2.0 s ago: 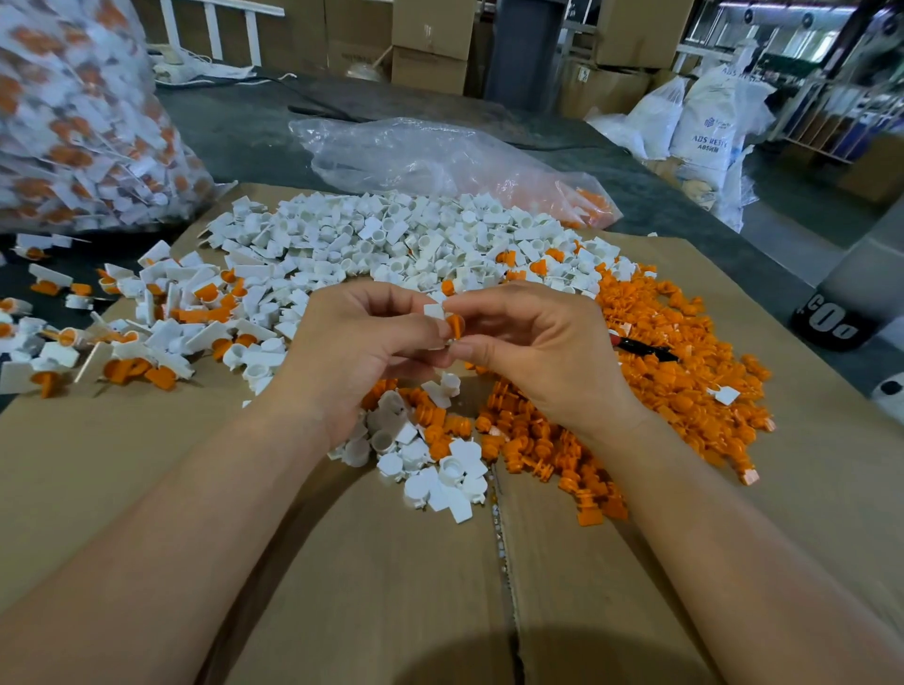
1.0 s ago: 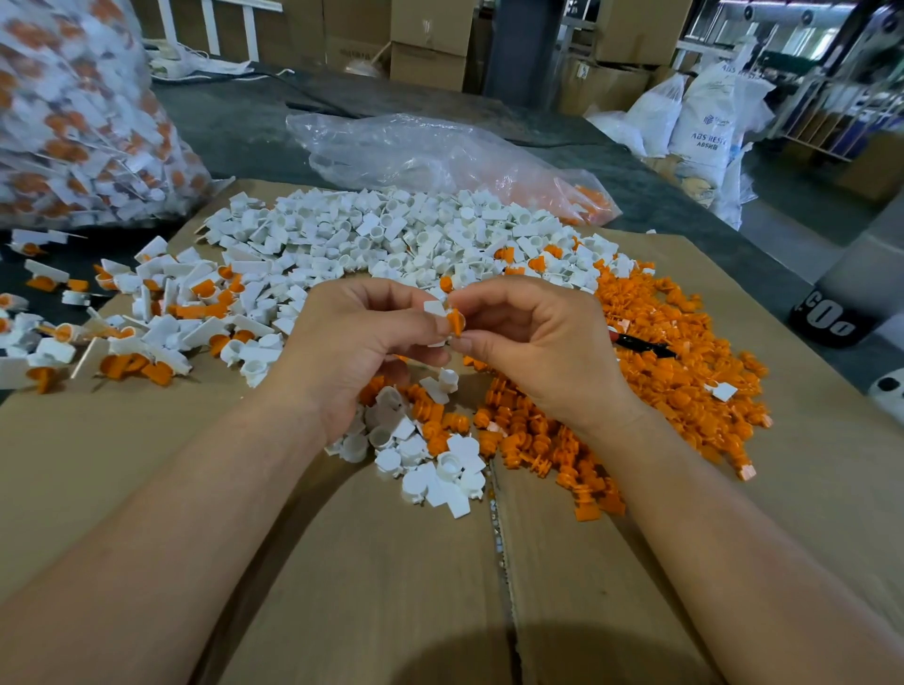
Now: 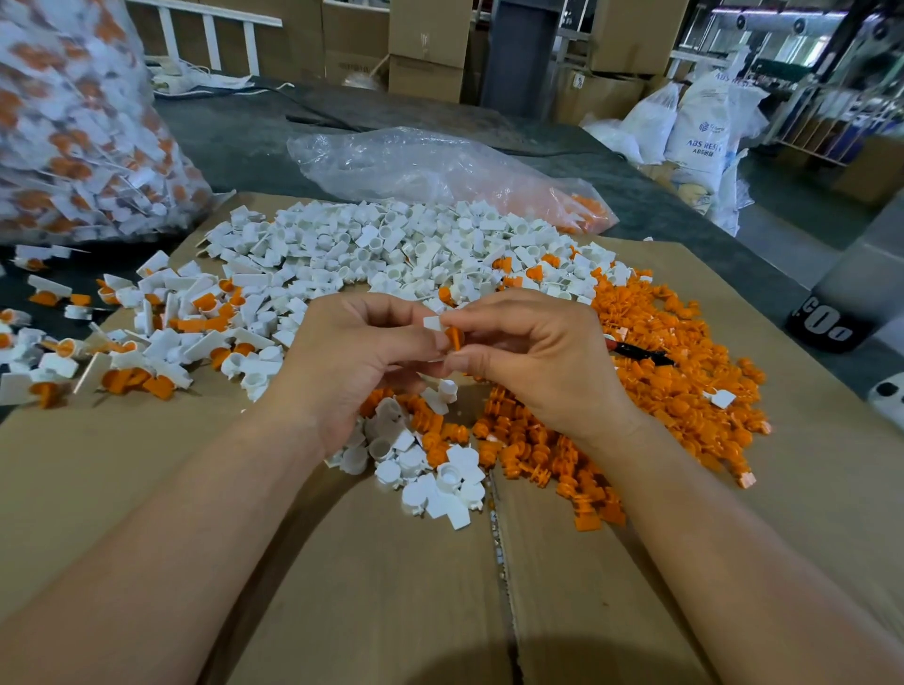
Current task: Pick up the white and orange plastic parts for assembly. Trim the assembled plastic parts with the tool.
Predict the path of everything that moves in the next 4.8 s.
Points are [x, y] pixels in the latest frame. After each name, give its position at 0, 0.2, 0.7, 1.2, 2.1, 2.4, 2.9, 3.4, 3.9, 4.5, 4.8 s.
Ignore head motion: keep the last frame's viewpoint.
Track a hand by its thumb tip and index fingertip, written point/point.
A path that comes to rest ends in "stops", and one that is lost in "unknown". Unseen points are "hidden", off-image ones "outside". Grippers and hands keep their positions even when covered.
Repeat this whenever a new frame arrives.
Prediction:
red-handled cutting pliers: [631, 350] [631, 350] [631, 350] [631, 350] [546, 328] [554, 265] [497, 287] [465, 310] [463, 314] [456, 320] [456, 317]
white and orange plastic assembly: [445, 332] [444, 332] [444, 332] [433, 324] [435, 328] [415, 305] [396, 282] [387, 275] [385, 278] stops
left hand: [448, 347]/[445, 337] [448, 347]/[447, 338] [455, 349]/[454, 343] [442, 337]/[434, 326] [442, 339]/[438, 327] [424, 316]/[416, 308] [406, 288]/[398, 283] [401, 279]/[391, 278] [395, 285]/[389, 282] [387, 299]/[380, 296] [390, 292]/[381, 289]
right hand: [443, 353]/[446, 281] [443, 350]/[447, 286] [441, 351]/[447, 284] [529, 329]/[555, 276] [561, 362]/[573, 320] [571, 305]/[558, 268] [493, 320]/[512, 280] [466, 335]/[479, 282] [463, 349]/[480, 341] [467, 352]/[476, 345] [461, 352]/[473, 338]

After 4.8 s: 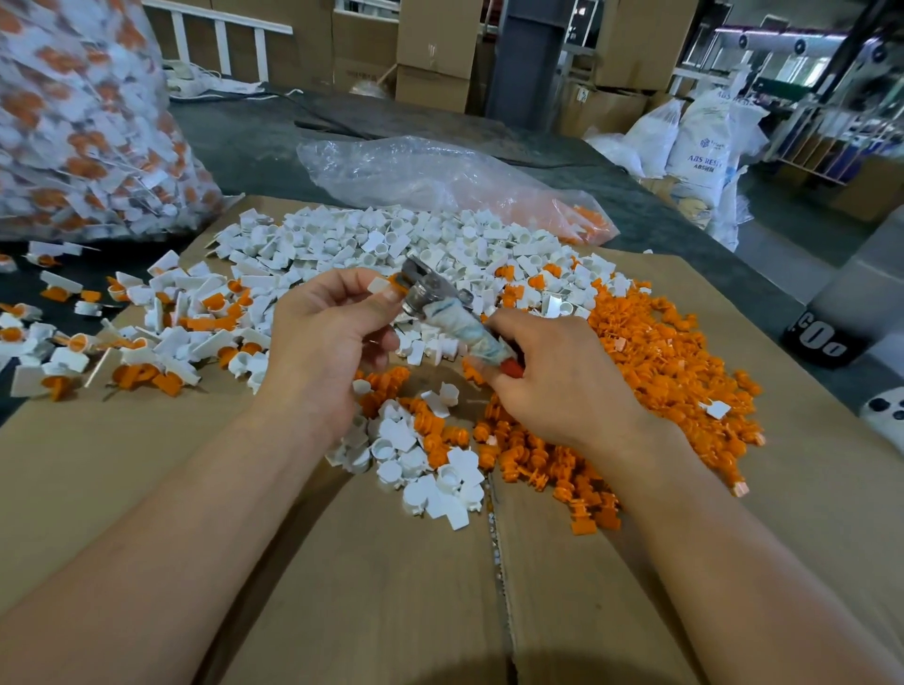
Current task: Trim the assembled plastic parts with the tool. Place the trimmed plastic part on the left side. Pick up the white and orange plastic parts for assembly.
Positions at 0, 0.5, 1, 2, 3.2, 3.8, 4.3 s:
red-handled cutting pliers: [462, 321] [519, 306] [537, 327] [622, 362] stops
white and orange plastic assembly: [388, 287] [244, 244] hidden hidden hidden hidden hidden
white plastic part: hidden hidden hidden hidden hidden [452, 333] [433, 320]
orange plastic part: hidden hidden hidden hidden [457, 325] [478, 313] [456, 322]
left hand: [397, 296]/[388, 292] [257, 248]/[277, 263] [358, 288]/[360, 289] [411, 336]/[420, 324] [458, 348]/[456, 324] [442, 337]/[436, 341] [439, 341]/[457, 314]
right hand: [464, 356]/[476, 343] [508, 330]/[537, 295] [513, 350]/[558, 315] [511, 314]/[530, 282] [442, 338]/[448, 320] [464, 324]/[470, 308] [453, 329]/[465, 334]

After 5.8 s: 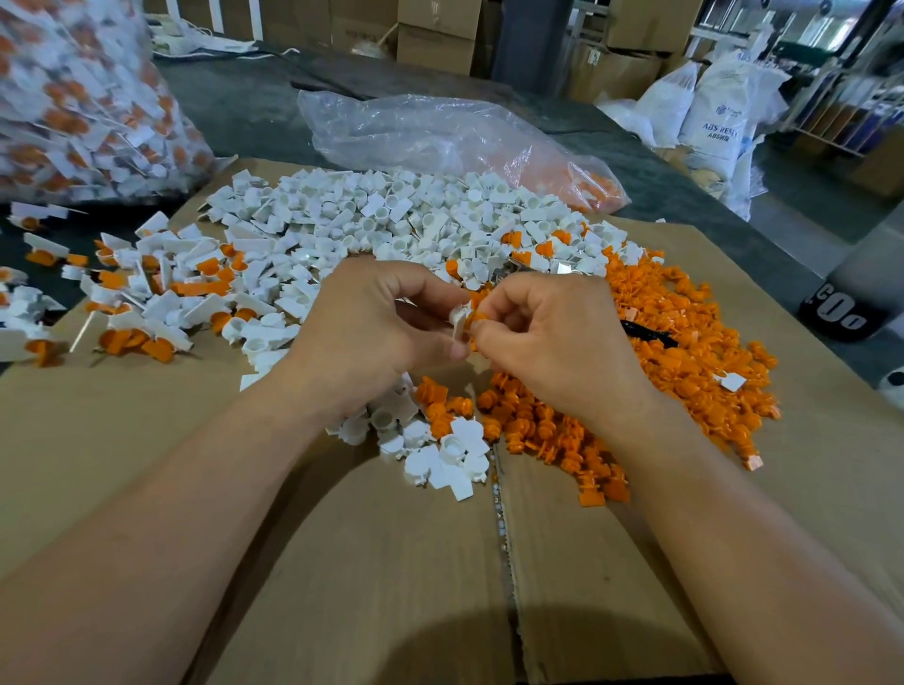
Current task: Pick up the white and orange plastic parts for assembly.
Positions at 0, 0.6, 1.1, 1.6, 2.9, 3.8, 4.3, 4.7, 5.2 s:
white plastic part: [460, 318] [453, 305] [439, 291] [435, 294] [434, 296] stops
orange plastic part: [476, 301] [467, 304] [453, 300] [451, 305] [451, 307] [455, 309] [455, 308] [452, 307] [454, 314]
left hand: [468, 359]/[481, 310] [464, 333]/[477, 287] [441, 315]/[446, 286] [445, 322]/[445, 299] [444, 320]/[433, 303] [449, 320]/[439, 305] [449, 318]/[439, 302] [447, 317]/[437, 304] [450, 325]/[440, 314]
right hand: [469, 322]/[476, 337] [455, 310]/[464, 322] [433, 315]/[437, 255] [442, 317]/[450, 251] [434, 340]/[443, 260] [441, 336]/[437, 292] [445, 335]/[440, 293] [436, 328]/[437, 251] [439, 327]/[443, 266]

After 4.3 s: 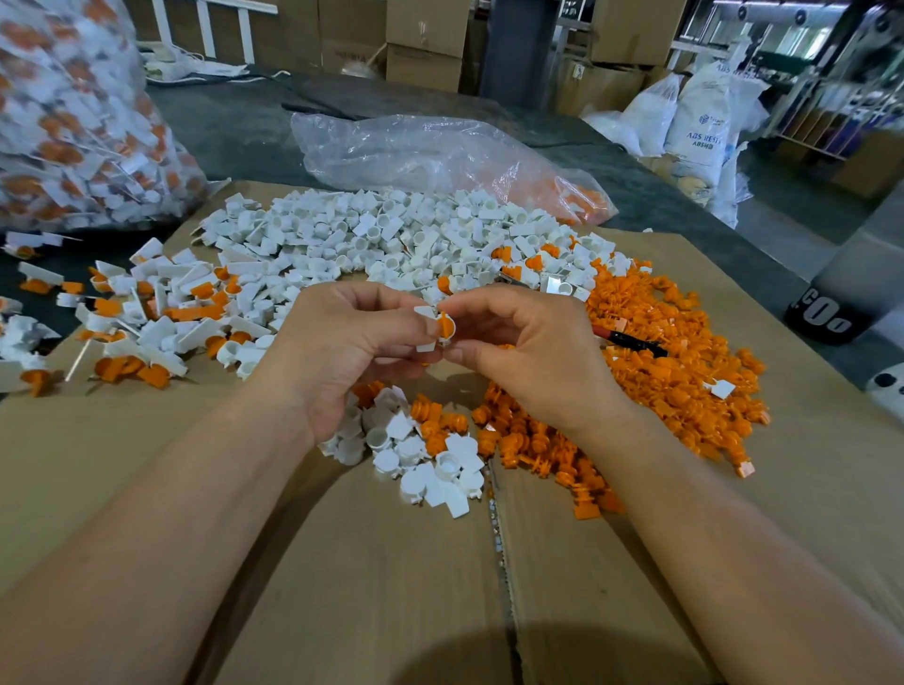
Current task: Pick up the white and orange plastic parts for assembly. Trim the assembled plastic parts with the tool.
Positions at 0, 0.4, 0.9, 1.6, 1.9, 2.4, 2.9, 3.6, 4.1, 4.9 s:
red-handled cutting pliers: [624, 339] [624, 339] [624, 339] [624, 339] [624, 339] [541, 312] [488, 259] [439, 292] [435, 300] [484, 282]
white plastic part: [429, 318] [429, 315] [429, 320] [422, 314] [417, 311] [411, 305] [374, 270] [355, 257] [356, 267] [344, 264]
orange plastic part: [446, 326] [444, 325] [446, 333] [438, 323] [432, 321] [427, 313] [393, 271] [371, 255] [369, 265] [354, 253]
left hand: [442, 336]/[431, 321] [439, 335]/[429, 322] [443, 342]/[432, 333] [435, 335]/[424, 320] [432, 330]/[420, 314] [427, 323]/[417, 307] [397, 276]/[385, 267] [375, 261]/[362, 254] [374, 273]/[367, 269] [365, 265]/[368, 263]
right hand: [438, 352]/[431, 313] [428, 347]/[427, 272] [431, 346]/[433, 286] [486, 300]/[494, 262] [536, 374]/[571, 306] [568, 346]/[577, 295] [503, 294]/[516, 253] [457, 331]/[471, 294] [447, 344]/[479, 339] [486, 318]/[507, 285]

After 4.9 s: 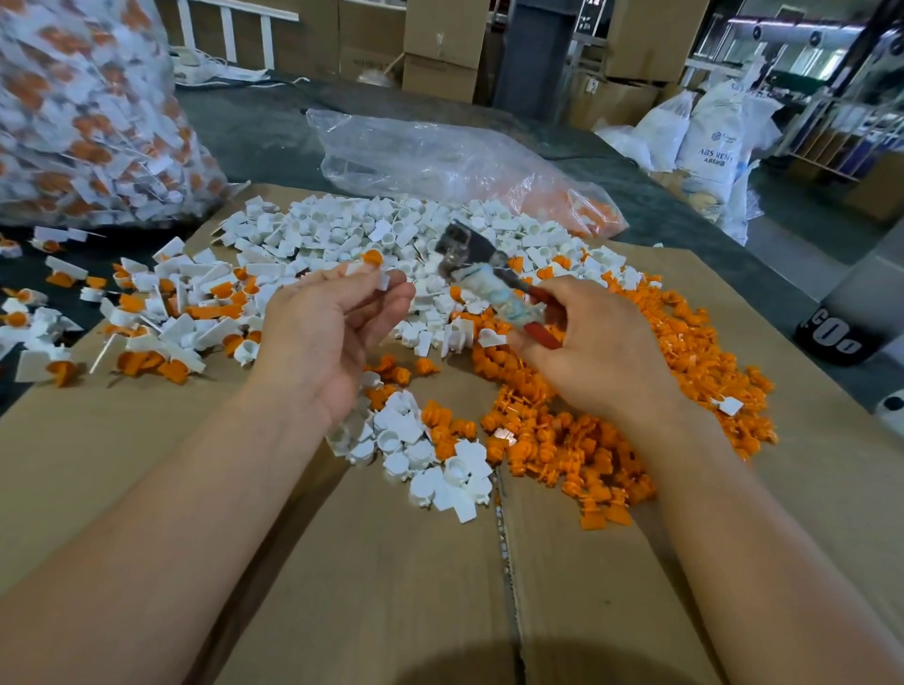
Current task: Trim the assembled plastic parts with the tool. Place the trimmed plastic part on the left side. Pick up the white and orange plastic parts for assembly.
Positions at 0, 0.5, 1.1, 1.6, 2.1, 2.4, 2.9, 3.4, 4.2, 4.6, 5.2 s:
red-handled cutting pliers: [499, 291] [551, 312] [553, 317] [632, 343] stops
white plastic part: hidden hidden [414, 333] [425, 319] [438, 303] [443, 308] [465, 329] [464, 335] [448, 310] [442, 308] [440, 318]
orange plastic part: hidden hidden hidden hidden hidden [469, 313] [473, 326] [469, 324] [461, 321] [461, 321] [457, 331]
left hand: [382, 270]/[385, 269] [209, 241]/[254, 238] [425, 326]/[427, 303] [413, 345]/[423, 336] [438, 316]/[443, 300] [451, 339]/[456, 315] [467, 345]/[466, 337] [469, 361]/[474, 353] [455, 331]/[459, 323] [453, 327]/[448, 320] [454, 341]/[452, 331]
right hand: [497, 326]/[519, 294] [543, 343]/[585, 318] [533, 330]/[582, 309] [456, 351]/[450, 340] [452, 342]/[451, 338] [477, 309]/[461, 288] [485, 316]/[470, 309] [481, 332]/[467, 326] [452, 333]/[458, 282] [452, 332]/[448, 285] [448, 344]/[450, 296]

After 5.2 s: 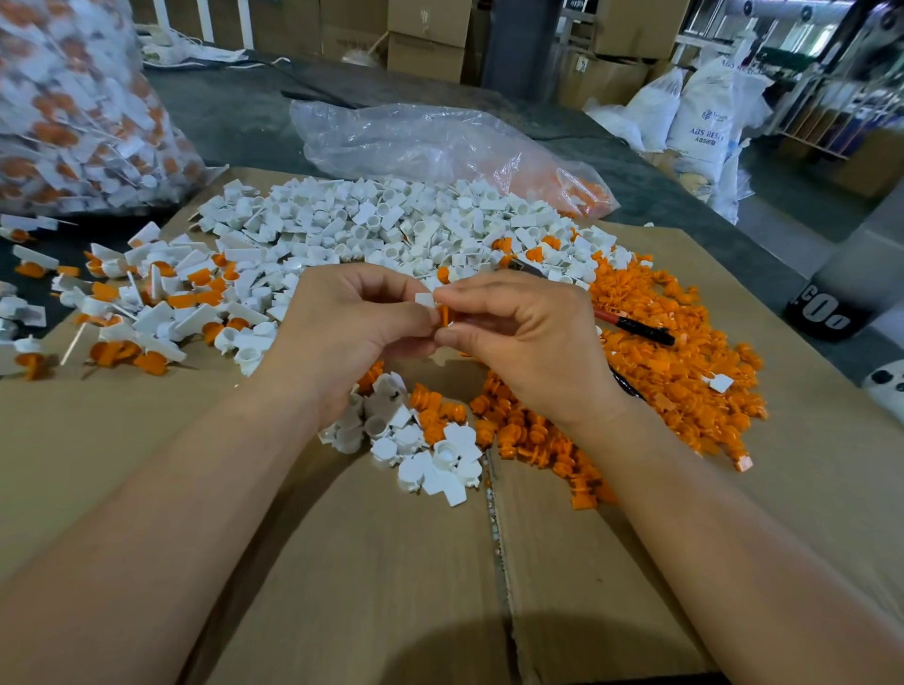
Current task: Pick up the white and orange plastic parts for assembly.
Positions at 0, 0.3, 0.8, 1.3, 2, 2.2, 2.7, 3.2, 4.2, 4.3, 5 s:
right hand: [434, 327]/[436, 278] [432, 331]/[441, 262] [433, 330]/[439, 293] [438, 322]/[452, 302] [437, 324]/[446, 286] [432, 328]/[429, 272] [445, 328]/[434, 266] [436, 327]/[443, 290] [441, 318]/[436, 273] [443, 317]/[436, 278] [447, 317]/[440, 283]

